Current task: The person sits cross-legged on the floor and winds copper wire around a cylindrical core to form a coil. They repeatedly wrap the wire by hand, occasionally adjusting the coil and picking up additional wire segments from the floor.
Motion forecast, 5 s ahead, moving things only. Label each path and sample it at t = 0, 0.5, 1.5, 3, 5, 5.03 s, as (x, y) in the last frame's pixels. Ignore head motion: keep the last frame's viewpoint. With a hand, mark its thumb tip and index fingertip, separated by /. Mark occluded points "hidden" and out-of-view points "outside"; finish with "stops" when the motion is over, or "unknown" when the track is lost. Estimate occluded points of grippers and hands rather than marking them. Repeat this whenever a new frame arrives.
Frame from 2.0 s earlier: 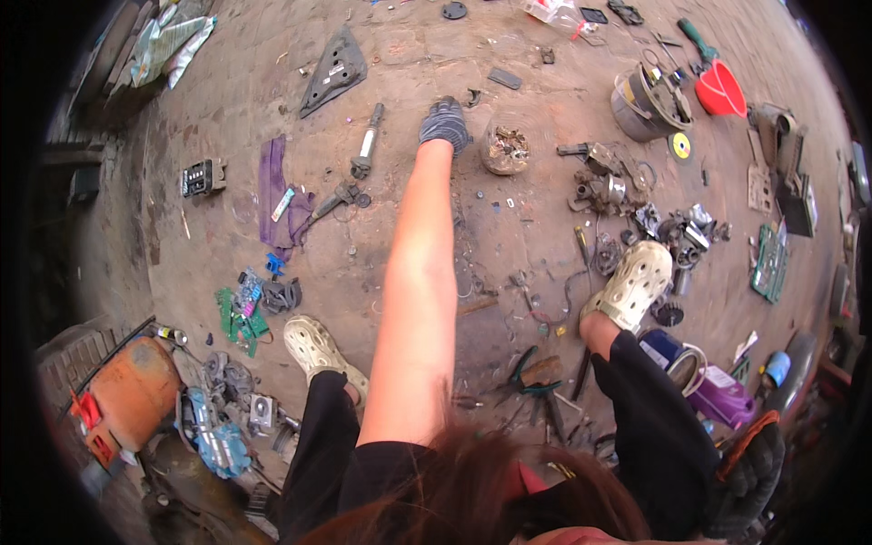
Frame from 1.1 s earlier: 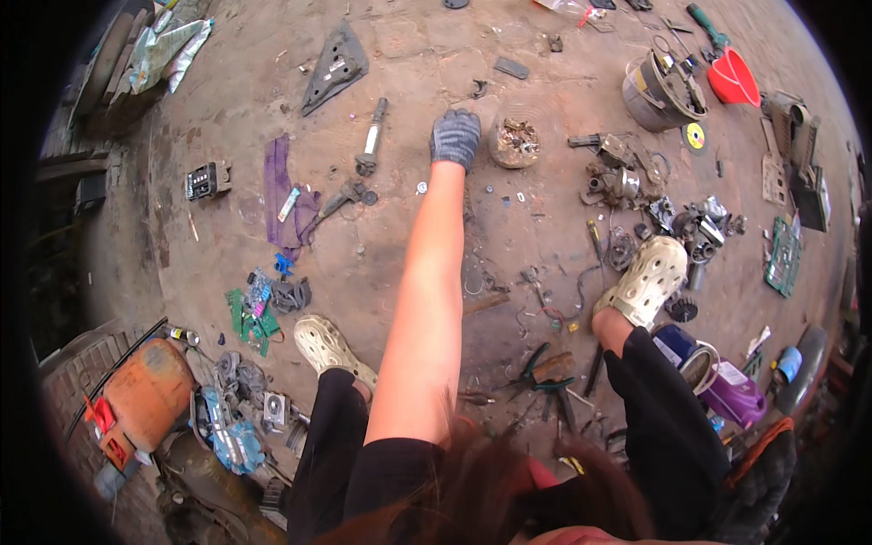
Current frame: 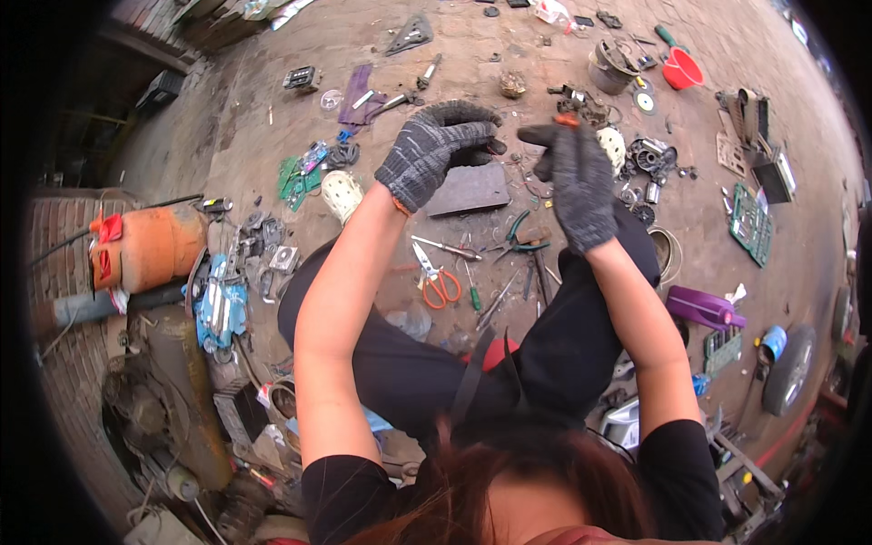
copper wire coil: (565, 120) (525, 85) (531, 90) (477, 141) (497, 142) (496, 144)
left hand: (486, 127)/(490, 116) (467, 149)/(475, 125) (468, 152)/(470, 152) (447, 153)/(448, 135) (434, 150)/(448, 145) (437, 152)/(450, 146)
right hand: (551, 136)/(536, 138) (519, 94)/(512, 103) (525, 106)/(520, 111) (481, 145)/(464, 156) (513, 191)/(492, 155) (511, 192)/(492, 157)

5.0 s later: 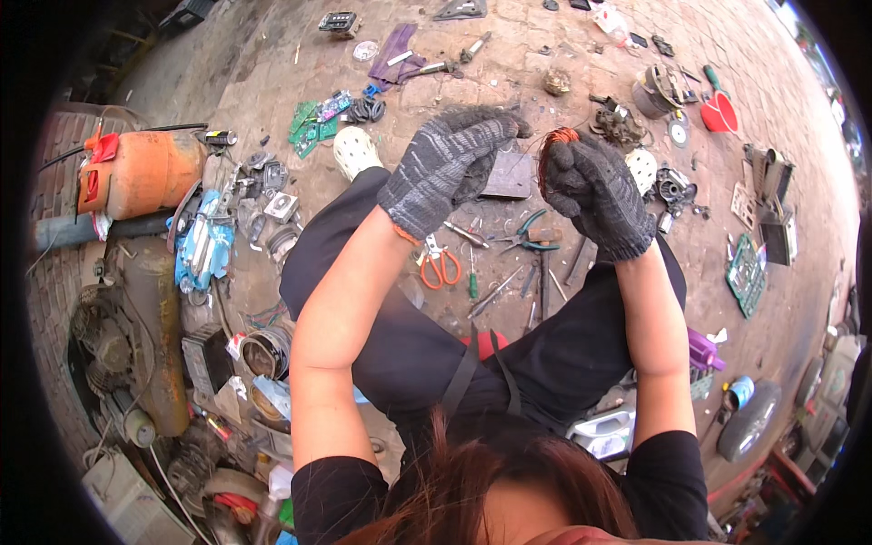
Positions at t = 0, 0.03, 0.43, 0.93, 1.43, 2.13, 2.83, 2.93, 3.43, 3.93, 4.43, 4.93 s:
copper wire coil: (557, 138) (557, 139) (529, 162) (526, 167) (531, 155) (573, 130) (543, 134) (545, 136) (566, 127) (566, 125) (575, 120) (577, 124)
left hand: (502, 129)/(515, 127) (504, 132)/(516, 129) (502, 129)/(505, 123) (519, 151)/(528, 146) (487, 124)/(496, 132) (471, 125)/(475, 123) (509, 151)/(502, 146) (508, 151)/(506, 145) (491, 121)/(492, 103) (531, 169)/(535, 152) (525, 168)/(529, 149) (523, 150)/(521, 139)
right hand: (560, 191)/(550, 149) (559, 192)/(550, 151) (531, 178)/(522, 187) (536, 168)/(516, 176) (534, 169)/(519, 170) (570, 137)/(551, 144) (536, 151)/(532, 150) (540, 151)/(534, 152) (559, 139)/(544, 146) (556, 141)/(547, 141) (582, 125)/(559, 132) (572, 135)/(553, 139)

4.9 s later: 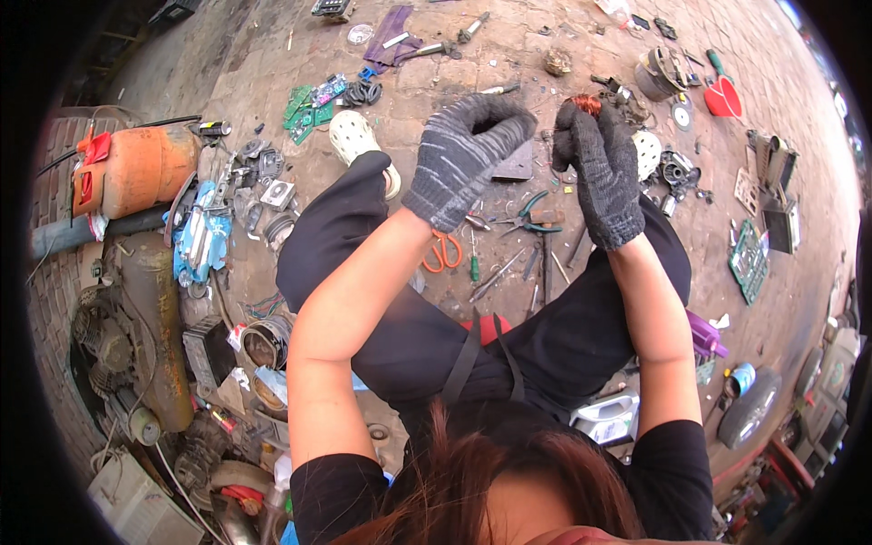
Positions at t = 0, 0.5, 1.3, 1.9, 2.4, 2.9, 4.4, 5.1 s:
copper wire coil: (585, 104) (576, 106) (571, 106) (588, 100) (595, 98) (568, 105) (536, 127) (536, 130)
left hand: (527, 130)/(525, 119) (432, 67)/(436, 65) (519, 132)/(515, 108) (536, 180)/(535, 163) (535, 164)/(535, 153) (471, 111)/(477, 92) (480, 128)/(502, 68) (499, 136)/(511, 124)
right hand: (579, 115)/(558, 119) (570, 131)/(555, 129) (559, 148)/(556, 126) (594, 111)/(572, 113) (601, 101)/(583, 104) (567, 112)/(549, 117) (532, 138)/(522, 147) (532, 139)/(516, 147)

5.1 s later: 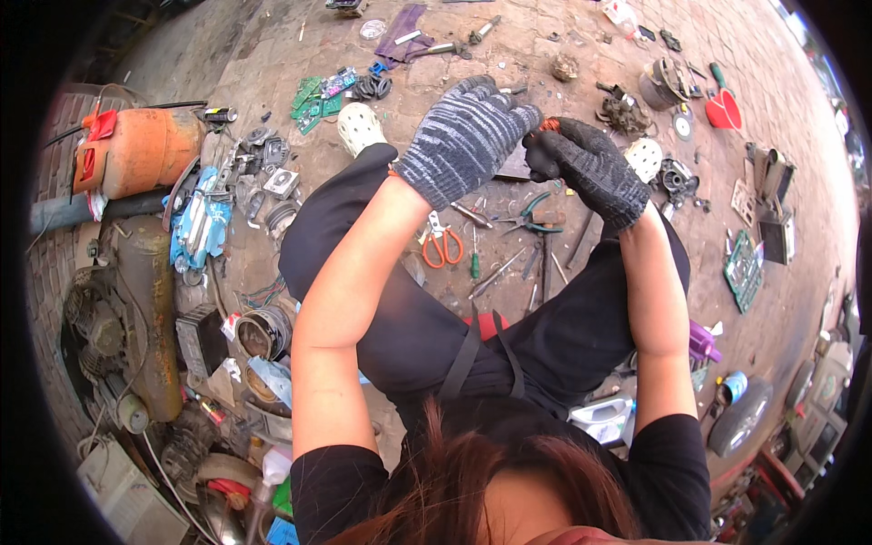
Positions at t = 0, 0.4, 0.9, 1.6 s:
copper wire coil: (549, 125) (546, 126) (547, 134) (605, 89)
left hand: (513, 129)/(526, 119) (517, 130)/(528, 113) (525, 127)/(535, 115) (558, 170)/(559, 165)
right hand: (546, 134)/(529, 142) (548, 136)/(528, 141) (547, 144)/(530, 153) (605, 97)/(578, 88)

